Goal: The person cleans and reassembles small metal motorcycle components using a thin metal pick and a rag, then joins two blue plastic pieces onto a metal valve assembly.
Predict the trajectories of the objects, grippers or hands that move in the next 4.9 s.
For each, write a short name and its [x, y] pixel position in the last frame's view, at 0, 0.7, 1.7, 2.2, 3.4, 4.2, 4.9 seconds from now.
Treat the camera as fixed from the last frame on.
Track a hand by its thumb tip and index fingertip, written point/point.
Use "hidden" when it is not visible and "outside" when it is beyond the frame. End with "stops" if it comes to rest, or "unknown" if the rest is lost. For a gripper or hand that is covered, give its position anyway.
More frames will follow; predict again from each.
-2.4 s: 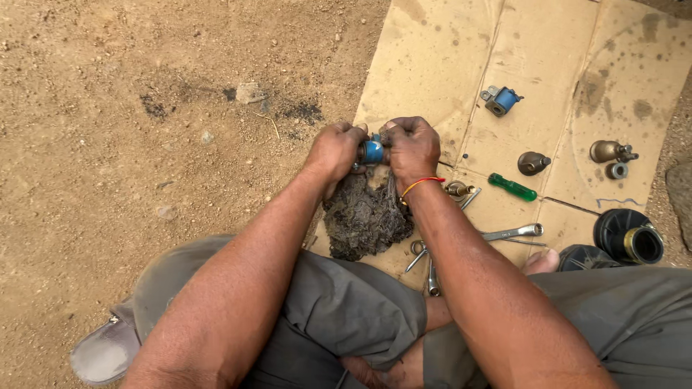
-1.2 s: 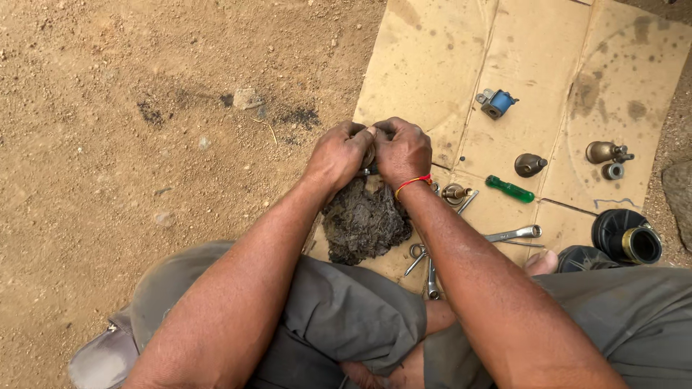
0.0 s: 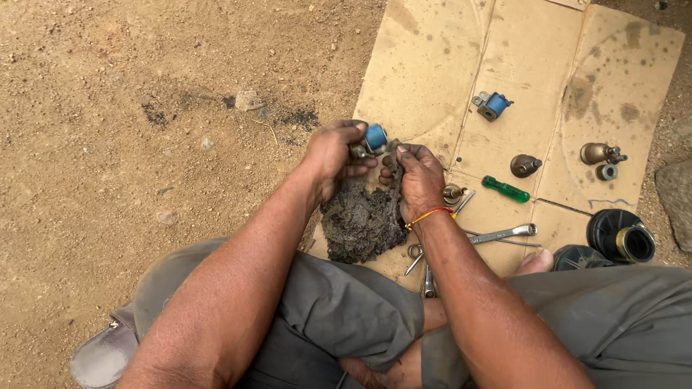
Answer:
blue solenoid and metal valve assembly: [371, 142] [373, 143] [443, 127] [439, 150] [459, 181] [430, 171] [422, 177]
dirty dark rag: [363, 220] [361, 233] [497, 293] stops
left hand: [355, 129]/[361, 126] [357, 128]/[372, 142] [436, 268]/[404, 262] [438, 282]/[400, 270] [459, 234]/[453, 144] [432, 198]/[431, 128] [421, 200]/[410, 130]
right hand: [399, 148]/[397, 149] [393, 169]/[395, 152] [457, 113]/[442, 120] [443, 131]/[448, 142] [456, 198]/[477, 173] [455, 169]/[457, 161] [448, 168]/[455, 163]

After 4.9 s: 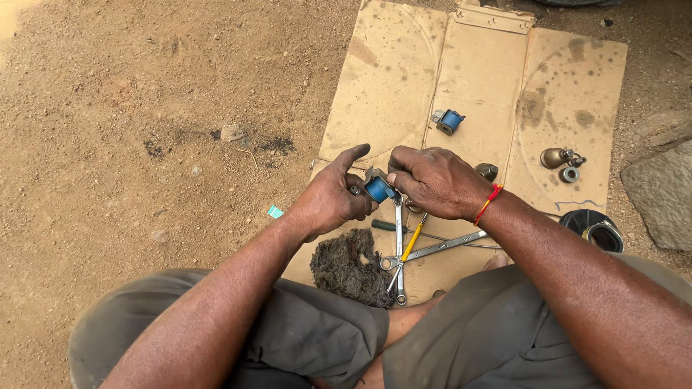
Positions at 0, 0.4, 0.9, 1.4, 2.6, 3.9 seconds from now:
blue solenoid and metal valve assembly: [374, 188] [375, 188] [375, 185] [362, 173] [348, 196] [363, 166]
dark brass valve cap: [487, 172] [487, 172] [487, 172] [487, 172] [471, 136] [418, 161]
left hand: [372, 209]/[362, 147] [362, 204]/[366, 142] [363, 195]/[367, 131] [365, 192]/[363, 155] [352, 214]/[348, 191] [366, 185]/[363, 148]
right hand: [394, 177]/[404, 174] [391, 179]/[398, 202] [380, 193]/[376, 192] [390, 191]/[388, 175] [477, 142]/[463, 129] [430, 163]/[412, 147]

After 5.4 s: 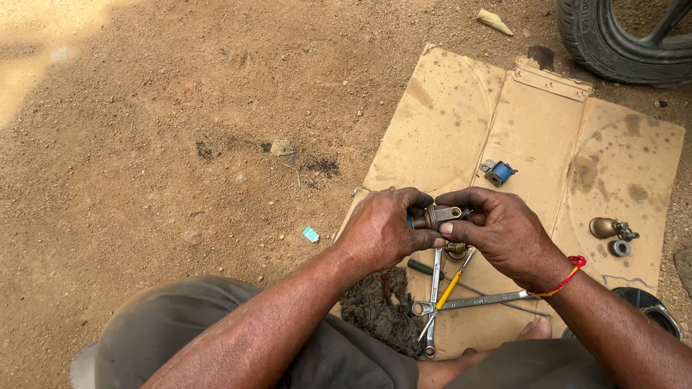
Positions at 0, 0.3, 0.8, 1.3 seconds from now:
blue solenoid and metal valve assembly: [419, 218] [418, 212] [412, 205] [413, 203]
dark brass valve cap: [444, 216] [443, 212] [434, 204] [432, 204]
left hand: [441, 246]/[423, 203] [440, 242]/[426, 197] [435, 231]/[421, 190] [426, 230]/[420, 189]
right hand: [443, 227]/[436, 206] [445, 224]/[444, 196] [456, 206]/[457, 208] [466, 195]/[462, 206]

